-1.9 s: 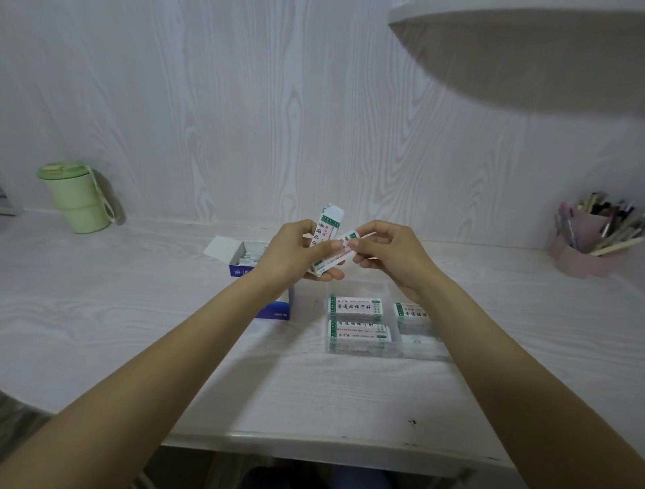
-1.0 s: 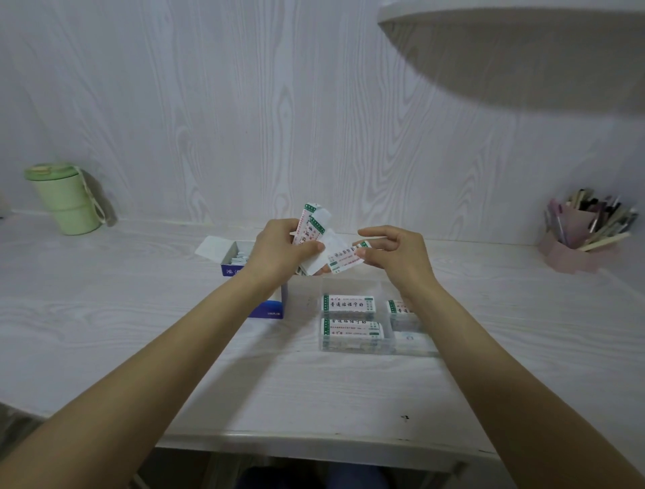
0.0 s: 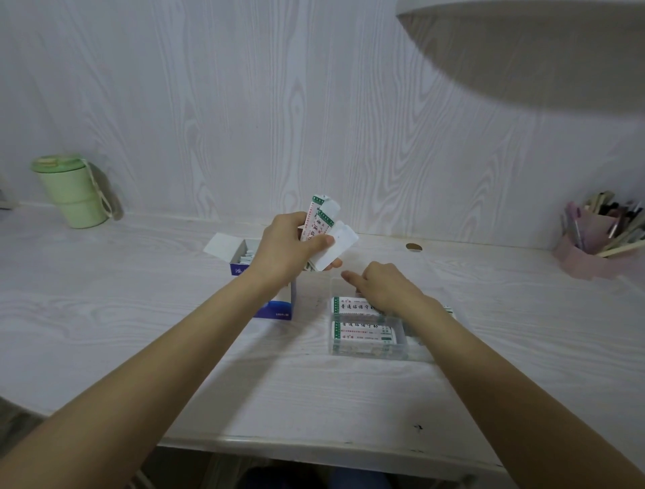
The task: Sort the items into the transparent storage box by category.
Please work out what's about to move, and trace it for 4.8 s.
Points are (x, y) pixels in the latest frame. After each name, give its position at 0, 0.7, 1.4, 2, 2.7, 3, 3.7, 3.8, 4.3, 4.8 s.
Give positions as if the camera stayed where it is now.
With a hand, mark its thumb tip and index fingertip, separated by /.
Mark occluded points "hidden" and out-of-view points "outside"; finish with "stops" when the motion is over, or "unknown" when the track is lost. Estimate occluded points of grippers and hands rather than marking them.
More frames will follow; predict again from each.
bunch of wrapped bandages: (319, 224) (317, 224) (309, 222) (315, 219) (329, 236) (320, 227) (306, 220) stops
white and green wrapped bandage: (336, 246) (335, 247) (354, 257) (351, 293) hidden hidden hidden hidden hidden hidden
white and green wrapped bandage: hidden hidden hidden hidden (330, 256) (329, 255) (357, 259) (362, 268) (356, 264) (357, 287)
left hand: (330, 234)/(328, 223) (330, 236)/(328, 224) (321, 228)/(318, 217) (327, 227)/(326, 218) (345, 240)/(349, 243) (333, 235)/(338, 230) (318, 232)/(313, 216) (319, 232)/(315, 217) stops
right hand: (342, 269)/(361, 294) (364, 247)/(349, 247) (370, 254)/(372, 251) (347, 279)/(358, 291) (336, 240)/(341, 236) (337, 241)/(342, 229) (371, 251)/(374, 245) (375, 258)/(374, 252) (370, 260)/(374, 264) (364, 281)/(369, 279)

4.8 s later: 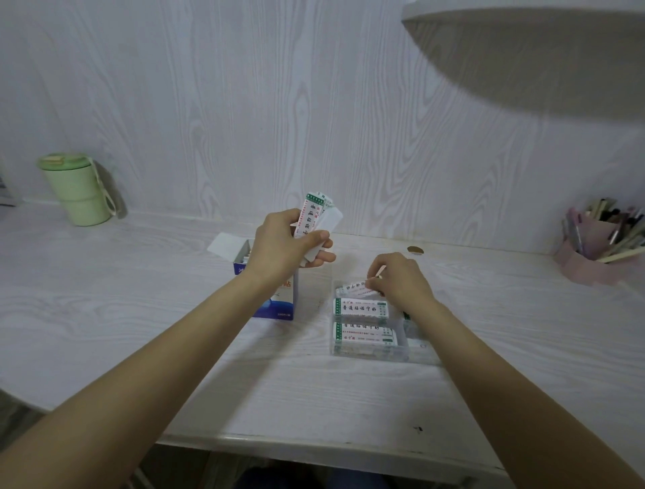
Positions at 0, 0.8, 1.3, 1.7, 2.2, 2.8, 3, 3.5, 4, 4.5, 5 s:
bunch of wrapped bandages: (313, 221) (315, 222) (313, 226) (318, 224) (319, 223) (321, 224) (323, 224) (320, 222) (324, 224) (323, 226) (337, 245)
white and green wrapped bandage: (326, 227) (327, 229) (347, 251) (359, 291) hidden hidden hidden hidden hidden hidden hidden
left hand: (326, 232)/(322, 219) (328, 236)/(324, 221) (326, 226)/(326, 224) (330, 224)/(329, 217) (331, 223)/(327, 215) (332, 225)/(330, 220) (334, 224)/(334, 219) (332, 220)/(333, 216) (336, 224)/(335, 220) (335, 231)/(334, 225) (337, 241)/(349, 252)
right hand: (365, 283)/(370, 281) (349, 268)/(340, 266) (364, 239)/(361, 241) (365, 285)/(356, 286) (339, 275)/(363, 304) (342, 260)/(343, 281) (341, 262)/(342, 286) (336, 273)/(362, 300) (336, 267)/(356, 296) (342, 262)/(343, 286) (348, 246)/(351, 234)

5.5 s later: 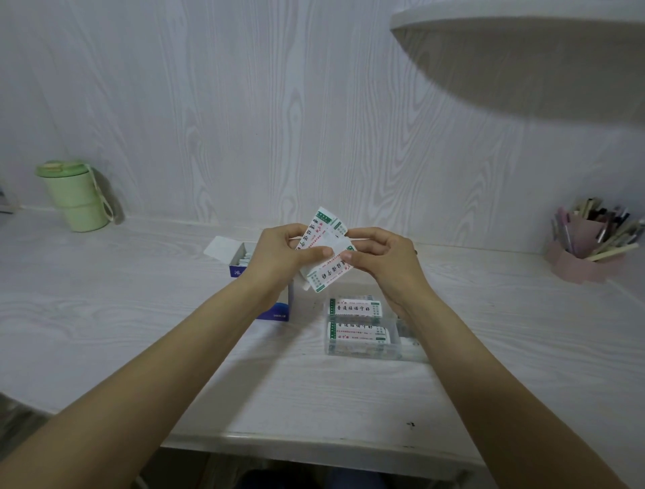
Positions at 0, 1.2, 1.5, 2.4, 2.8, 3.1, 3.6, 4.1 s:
white and green wrapped bandage: (331, 269) (349, 294) hidden hidden hidden hidden hidden hidden
white and green wrapped bandage: hidden (324, 257) (327, 256) (335, 263) (345, 258) (360, 265) (348, 295) (348, 295)
left hand: (332, 251)/(328, 235) (325, 244)/(318, 231) (327, 246)/(320, 231) (329, 243)/(326, 240) (317, 232)/(317, 230) (321, 226)/(320, 227) (323, 228)/(322, 230) (324, 232)/(323, 232)
right hand: (340, 254)/(345, 235) (345, 283)/(367, 297) (354, 245)/(342, 258) (349, 245)/(366, 253) (370, 230)/(361, 246) (361, 271)/(364, 261) (361, 289)/(351, 291) (354, 286)/(347, 288)

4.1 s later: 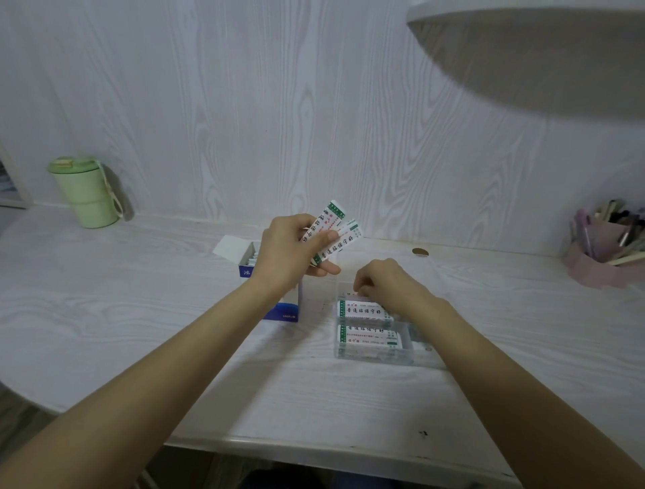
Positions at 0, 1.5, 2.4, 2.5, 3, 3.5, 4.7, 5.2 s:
bunch of wrapped bandages: (331, 232) (343, 248) hidden hidden hidden hidden hidden hidden
white and green wrapped bandage: hidden (353, 267) (366, 266) (376, 261) (359, 292) (358, 297) hidden hidden
white and green wrapped bandage: hidden hidden (341, 244) (332, 238) (331, 235) (333, 233) (426, 340) (424, 347)
left hand: (335, 232)/(334, 232) (350, 244)/(350, 249) (347, 257)/(347, 249) (337, 250)/(340, 248) (335, 247)/(341, 244) (337, 245)/(342, 243) (379, 326)/(410, 321) (423, 360)/(426, 336)
right hand: (364, 287)/(357, 290) (354, 258)/(367, 254) (368, 259)/(372, 255) (382, 255)/(384, 252) (362, 272)/(359, 280) (363, 285)/(352, 287) (464, 331)/(447, 334) (447, 335)/(463, 360)

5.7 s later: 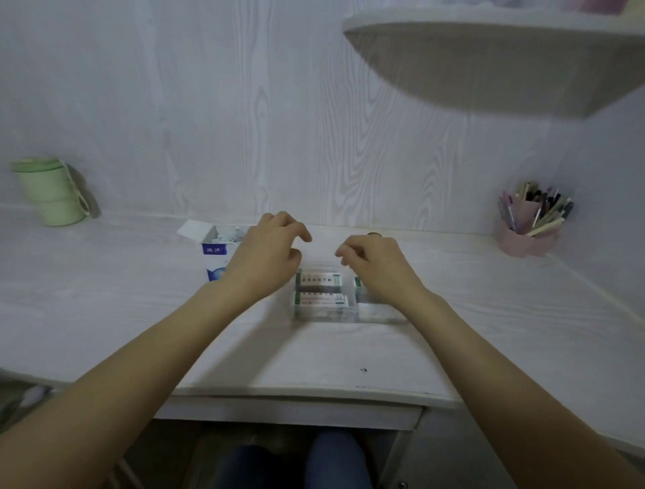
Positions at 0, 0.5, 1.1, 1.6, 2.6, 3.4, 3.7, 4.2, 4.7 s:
bunch of wrapped bandages: hidden (235, 235) (233, 232) (240, 224) (274, 200) (273, 207) (275, 207) (269, 208) (264, 204)
white and green wrapped bandage: hidden hidden hidden hidden (277, 208) (316, 233) (316, 259) (313, 265) (313, 265)
white and green wrapped bandage: hidden hidden hidden hidden hidden (286, 224) (286, 223) (281, 224) (304, 231)
left hand: (292, 244)/(310, 233) (224, 255)/(227, 223) (215, 250)/(226, 228) (227, 217)/(236, 222) (279, 193)/(295, 209) (283, 211)/(275, 204) (285, 212)/(278, 204) (280, 211)/(271, 206) (275, 208)/(268, 206)
right hand: (344, 248)/(340, 261) (255, 226)/(254, 225) (246, 219)/(251, 224) (253, 209)/(248, 208) (290, 205)/(290, 190) (325, 232)/(323, 221) (328, 252)/(321, 249) (308, 221)/(302, 226) (319, 221)/(316, 225)

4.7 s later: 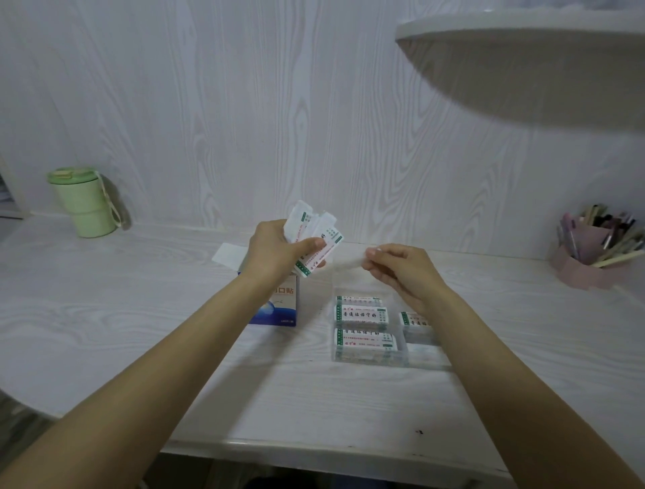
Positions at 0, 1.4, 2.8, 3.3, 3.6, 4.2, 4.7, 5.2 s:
bunch of wrapped bandages: (310, 234) (313, 233) (311, 239) (301, 233) (302, 234) (323, 242) (312, 240) (314, 242)
white and green wrapped bandage: (352, 264) (360, 299) hidden hidden hidden hidden hidden hidden
white and green wrapped bandage: (319, 252) (351, 258) (360, 298) hidden hidden hidden hidden hidden
white and green wrapped bandage: hidden (325, 236) (356, 247) (366, 285) (354, 298) (360, 298) hidden hidden
white and green wrapped bandage: hidden hidden (316, 250) (307, 240) (308, 242) (331, 260) (365, 284) (356, 297)
left hand: (321, 238)/(313, 234) (330, 243)/(320, 232) (321, 236)/(319, 236) (311, 225)/(312, 223) (312, 227)/(311, 223) (347, 248)/(344, 246) (327, 234)/(329, 237) (327, 240)/(330, 237)
right hand: (368, 251)/(364, 256) (362, 255)/(364, 252) (365, 239)/(365, 236) (371, 283)/(367, 277) (360, 293)/(353, 294) (340, 246)/(339, 243) (374, 276)/(372, 272) (367, 293)/(364, 296)

